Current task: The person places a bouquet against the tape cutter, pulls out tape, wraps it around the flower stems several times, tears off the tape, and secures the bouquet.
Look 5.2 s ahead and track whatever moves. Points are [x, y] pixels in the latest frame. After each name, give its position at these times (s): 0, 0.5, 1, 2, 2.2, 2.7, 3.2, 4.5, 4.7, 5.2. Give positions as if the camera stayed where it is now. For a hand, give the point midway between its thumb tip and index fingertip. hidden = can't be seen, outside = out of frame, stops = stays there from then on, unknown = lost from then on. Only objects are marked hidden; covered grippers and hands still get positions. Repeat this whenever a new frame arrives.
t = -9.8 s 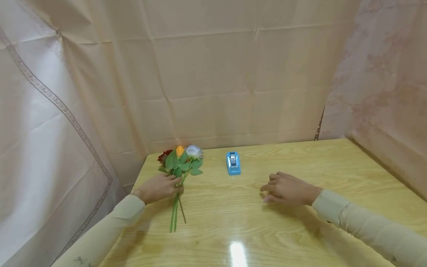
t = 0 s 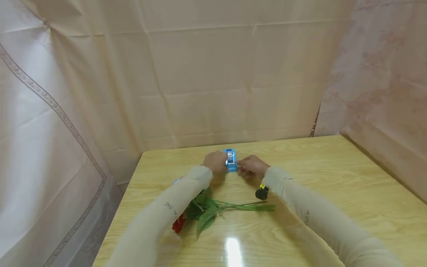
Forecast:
strip of clear tape: hidden hidden hidden [232, 163] [232, 164] [233, 168] [233, 170] [234, 175] [235, 176] [236, 179]
right hand: [238, 166] [233, 164] [233, 159] [235, 166] [236, 168] [238, 173] [239, 177] [240, 186] [241, 188] [243, 194]

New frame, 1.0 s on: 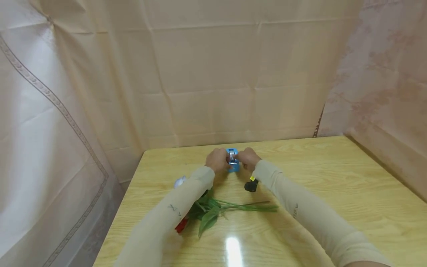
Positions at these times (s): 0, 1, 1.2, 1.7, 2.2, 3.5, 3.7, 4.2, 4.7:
strip of clear tape: hidden [235, 163] [235, 164] [236, 168] [236, 170] [237, 175] [238, 176] [239, 179] [239, 183]
right hand: [236, 159] [238, 166] [239, 167] [240, 173] [242, 177] [243, 186] [244, 188] [246, 195] [246, 201]

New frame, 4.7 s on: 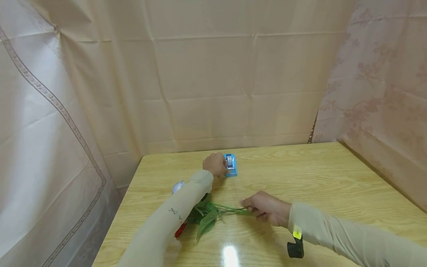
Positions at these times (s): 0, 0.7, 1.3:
right hand: [243, 205] [246, 214] [246, 215]

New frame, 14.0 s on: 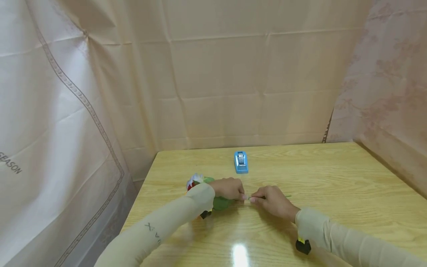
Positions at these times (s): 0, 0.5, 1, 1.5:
bouquet of artificial flowers: [218, 199] [214, 187] [212, 190] [213, 192]

